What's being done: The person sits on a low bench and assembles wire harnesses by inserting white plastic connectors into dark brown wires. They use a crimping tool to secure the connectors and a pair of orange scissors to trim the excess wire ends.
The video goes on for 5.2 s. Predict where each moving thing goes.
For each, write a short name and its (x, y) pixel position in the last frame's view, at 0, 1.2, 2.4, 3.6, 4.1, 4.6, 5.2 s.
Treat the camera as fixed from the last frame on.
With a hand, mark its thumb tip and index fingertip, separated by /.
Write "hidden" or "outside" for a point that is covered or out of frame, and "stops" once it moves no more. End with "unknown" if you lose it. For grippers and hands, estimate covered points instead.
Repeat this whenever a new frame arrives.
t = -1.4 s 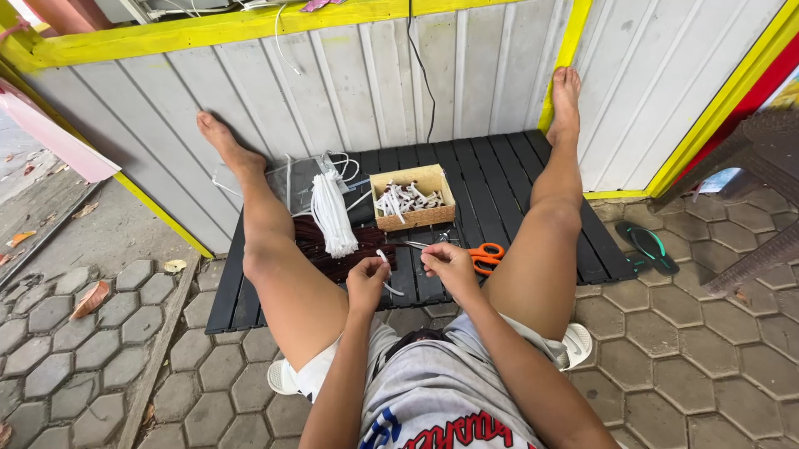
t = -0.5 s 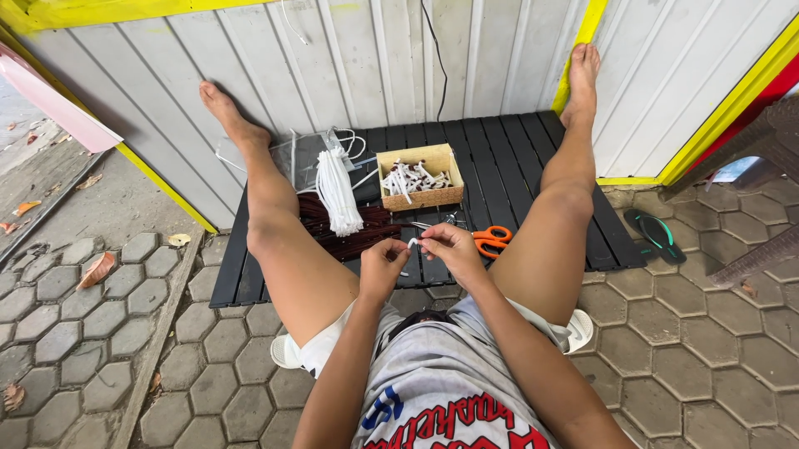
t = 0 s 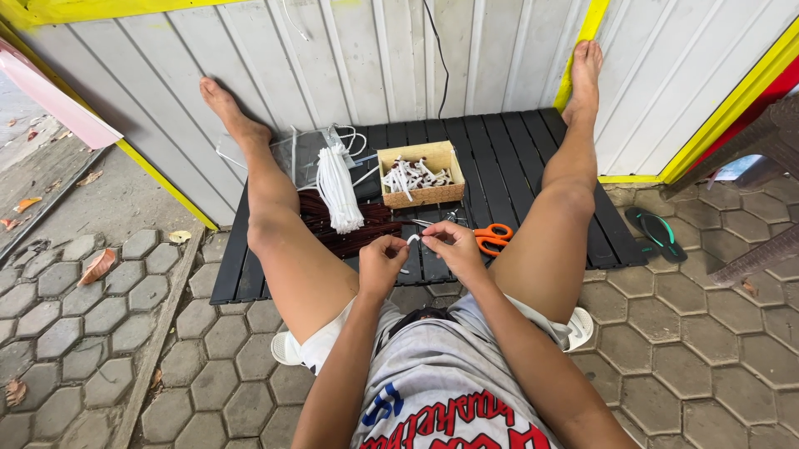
short white pipe cleaner piece: (413, 238) (412, 241) (415, 245) (416, 245) (418, 255) (400, 241) (402, 242)
right hand: (421, 240)/(423, 231) (422, 242)/(419, 237) (420, 244)/(420, 239) (422, 246)/(419, 242) (421, 249)/(418, 245) (428, 249)/(429, 261) (420, 251)/(417, 254)

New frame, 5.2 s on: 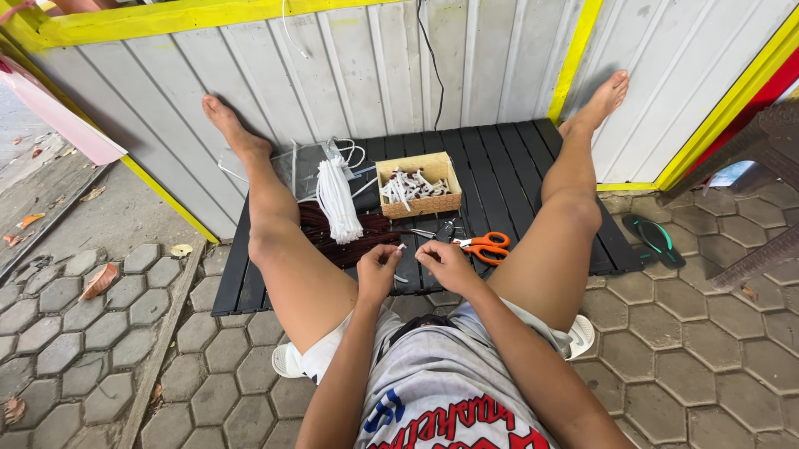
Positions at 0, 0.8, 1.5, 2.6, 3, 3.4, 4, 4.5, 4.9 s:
short white pipe cleaner piece: (401, 248) (407, 251) (400, 249) (393, 181) hidden hidden hidden hidden hidden
short white pipe cleaner piece: (401, 279) (401, 279) (401, 279) (401, 279) (401, 279) (401, 279) (393, 269) (392, 251) (388, 262)
left hand: (399, 252)/(399, 250) (408, 254)/(410, 250) (398, 253)/(402, 250) (392, 188)/(388, 179) (432, 259)/(433, 251) (254, 261)/(255, 260) (245, 300)/(245, 300) (393, 256)/(396, 257) (380, 258)/(384, 260)
right hand: (419, 255)/(416, 258) (428, 246)/(430, 264) (447, 250)/(442, 262) (448, 256)/(436, 259) (436, 256)/(433, 258) (447, 260)/(434, 257) (400, 273)/(404, 273) (397, 261)/(394, 262) (396, 270)/(395, 265)

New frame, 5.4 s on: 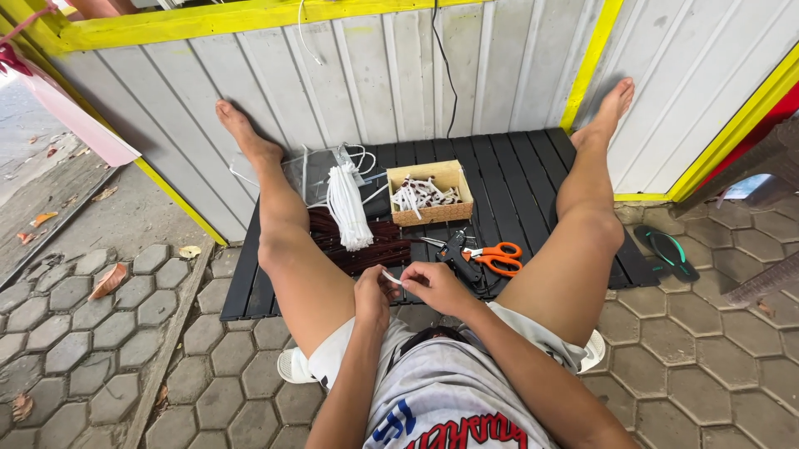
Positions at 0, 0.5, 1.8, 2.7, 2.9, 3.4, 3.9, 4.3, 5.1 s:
short white pipe cleaner piece: (391, 278) hidden (391, 253) hidden hidden (407, 272) (411, 266) stops
left hand: (380, 267)/(387, 271) (410, 272)/(414, 278) (388, 259)/(388, 248) (388, 259)/(384, 257) (391, 261)/(387, 259) (412, 257)/(416, 257) (416, 260)/(419, 260) (422, 255)/(426, 258) (417, 262)/(422, 271)
right hand: (403, 282)/(401, 284) (408, 290)/(408, 298) (432, 261)/(429, 265) (422, 280)/(427, 285) (422, 282)/(426, 287) (420, 268)/(417, 250) (422, 263)/(422, 262) (424, 257)/(425, 256) (418, 269)/(414, 258)

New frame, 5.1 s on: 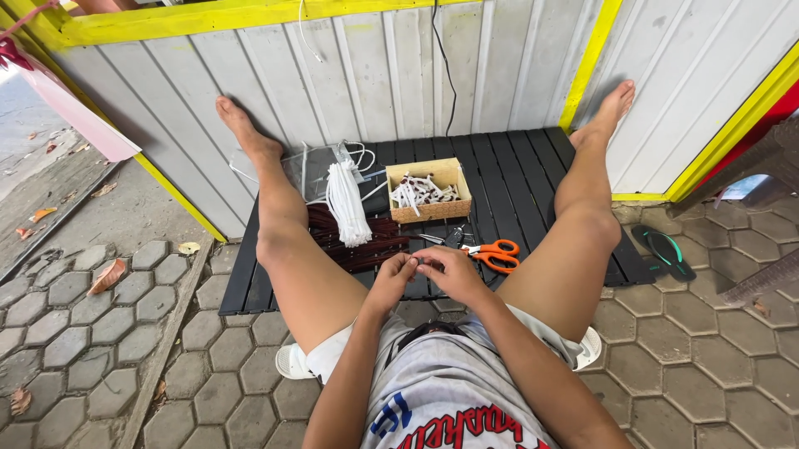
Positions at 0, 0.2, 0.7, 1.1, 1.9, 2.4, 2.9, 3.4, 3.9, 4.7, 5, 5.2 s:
short white pipe cleaner piece: (413, 261) (413, 261) (416, 262) (417, 262) (400, 250) stops
black hot glue gun: (454, 241) (454, 241) (454, 241) (454, 241) (453, 244) (465, 224) (443, 250) (439, 251) (442, 250) (445, 233) (436, 241) (437, 242)
left hand: (415, 259)/(419, 269) (414, 259)/(419, 268) (416, 260)/(419, 269) (417, 264)/(419, 269) (405, 259)/(407, 259) stops
right hand: (416, 266)/(411, 256) (416, 265)/(413, 257) (419, 262)/(415, 261) (425, 259)/(421, 262) (455, 256)/(463, 242) (448, 236)/(450, 231) (428, 262)/(436, 260) (427, 266)/(436, 264) (431, 259)/(436, 261) (440, 242)/(451, 256) (432, 254)/(447, 267) (434, 254)/(448, 268)

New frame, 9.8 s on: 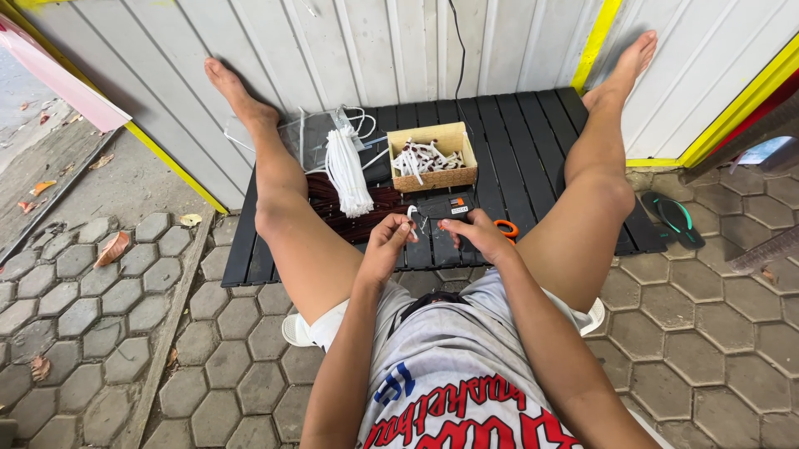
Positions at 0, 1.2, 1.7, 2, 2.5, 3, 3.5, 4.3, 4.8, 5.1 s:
short white pipe cleaner piece: (411, 221) (409, 219) (418, 229) (419, 229) (424, 230) stops
black hot glue gun: (448, 208) (439, 210) (433, 214) stops
left hand: (406, 222)/(411, 224) (405, 222)/(410, 222) (417, 230)/(420, 232) (419, 231)/(423, 234) (424, 237)/(424, 231) (427, 240)/(420, 230) (428, 240)/(425, 225) (426, 240)/(429, 230) stops
right hand: (437, 221)/(451, 235) (439, 215)/(440, 204) (420, 233)/(417, 227) (440, 224)/(439, 220) (446, 218)/(445, 210) (438, 222)/(435, 215) (434, 221)/(432, 216) stops

